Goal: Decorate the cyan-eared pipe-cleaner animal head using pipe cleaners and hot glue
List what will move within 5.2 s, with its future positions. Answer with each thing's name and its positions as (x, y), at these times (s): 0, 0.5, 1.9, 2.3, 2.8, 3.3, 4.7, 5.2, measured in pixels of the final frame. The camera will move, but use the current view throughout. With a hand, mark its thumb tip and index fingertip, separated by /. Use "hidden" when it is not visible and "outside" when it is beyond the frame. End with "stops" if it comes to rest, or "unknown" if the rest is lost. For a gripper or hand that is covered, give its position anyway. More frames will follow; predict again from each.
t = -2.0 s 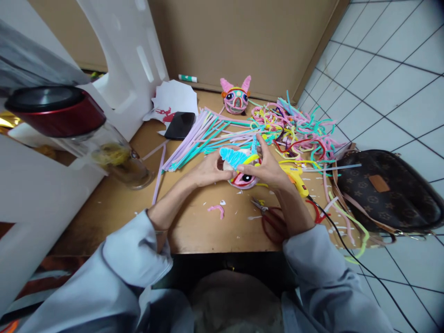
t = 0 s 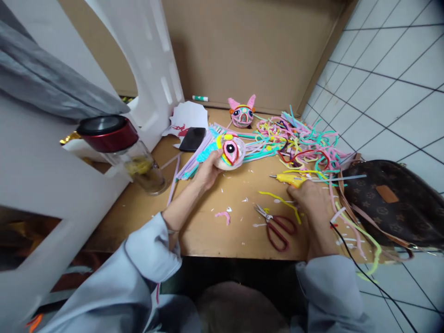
cyan-eared pipe-cleaner animal head: (228, 152) (231, 152) (235, 156) (236, 157) (237, 157) (237, 157) (234, 153) (239, 162)
yellow hot glue gun: (292, 179) (275, 171) (263, 174) (264, 174) (267, 173) (265, 173) (297, 175) (299, 180)
left hand: (224, 149)/(226, 150) (226, 148)/(228, 152) (232, 153)/(233, 153) (233, 153)/(233, 153) (233, 155)/(232, 153) (234, 156)/(232, 156) (229, 150)/(227, 154) (233, 163)/(231, 149)
right hand: (290, 186)/(300, 189) (268, 174)/(275, 178) (266, 181)/(264, 182) (265, 181)/(266, 180) (266, 178)/(266, 185) (266, 182)/(269, 188) (291, 179)/(300, 182) (289, 161)/(287, 169)

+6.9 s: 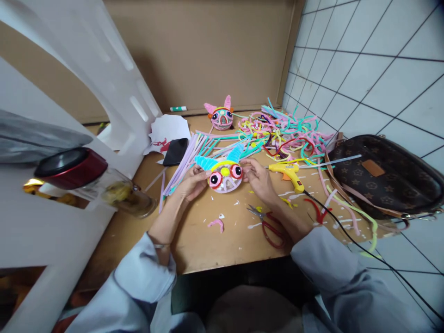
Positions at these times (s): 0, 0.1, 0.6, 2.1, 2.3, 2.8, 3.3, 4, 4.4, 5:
left hand: (214, 174)/(212, 167) (214, 173)/(213, 167) (215, 177)/(216, 167) (217, 181)/(222, 169) (218, 182)/(221, 168) (218, 182)/(220, 169) (215, 181)/(221, 170) (220, 183)/(221, 170) (221, 184)/(221, 171) (215, 183)/(223, 170)
right hand: (246, 171)/(239, 164) (246, 170)/(239, 164) (249, 166)/(245, 165) (231, 184)/(223, 169) (230, 185)/(222, 170) (229, 186)/(218, 171) (225, 186)/(216, 175) stops

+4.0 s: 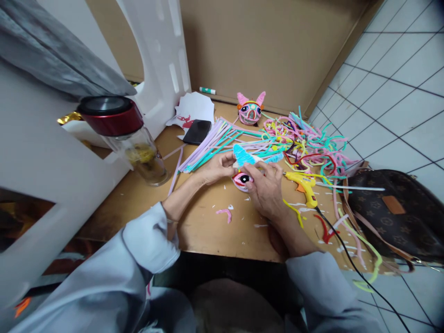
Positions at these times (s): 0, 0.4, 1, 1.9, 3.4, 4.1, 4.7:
left hand: (241, 176)/(244, 163) (243, 176)/(245, 164) (236, 173)/(247, 163) (240, 172)/(245, 163) (240, 174)/(253, 160) (241, 174)/(252, 159) (238, 171)/(246, 160)
right hand: (246, 180)/(240, 167) (248, 180)/(242, 166) (246, 180)/(241, 166) (246, 180)/(242, 165) (245, 179)/(241, 165) (248, 179)/(242, 163) (273, 166)/(272, 171)

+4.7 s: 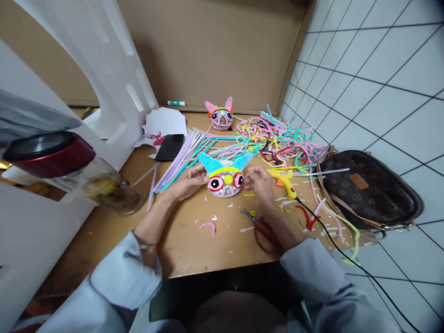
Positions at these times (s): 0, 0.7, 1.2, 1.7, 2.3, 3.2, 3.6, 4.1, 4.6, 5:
right hand: (247, 167)/(248, 172) (238, 171)/(244, 174) (237, 174)/(244, 175) (239, 171)/(244, 174) (238, 175)/(244, 175) stops

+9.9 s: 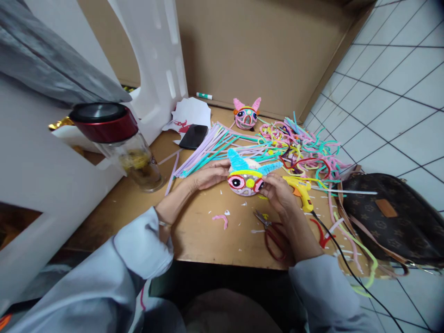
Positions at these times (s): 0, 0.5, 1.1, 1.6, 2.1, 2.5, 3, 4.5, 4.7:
left hand: (231, 176)/(243, 166) (233, 176)/(242, 166) (230, 175)/(240, 163) (238, 174)/(242, 160) (243, 177)/(241, 160) (243, 177)/(242, 160) (242, 176)/(241, 161) (238, 169)/(249, 158) (239, 170)/(247, 158)

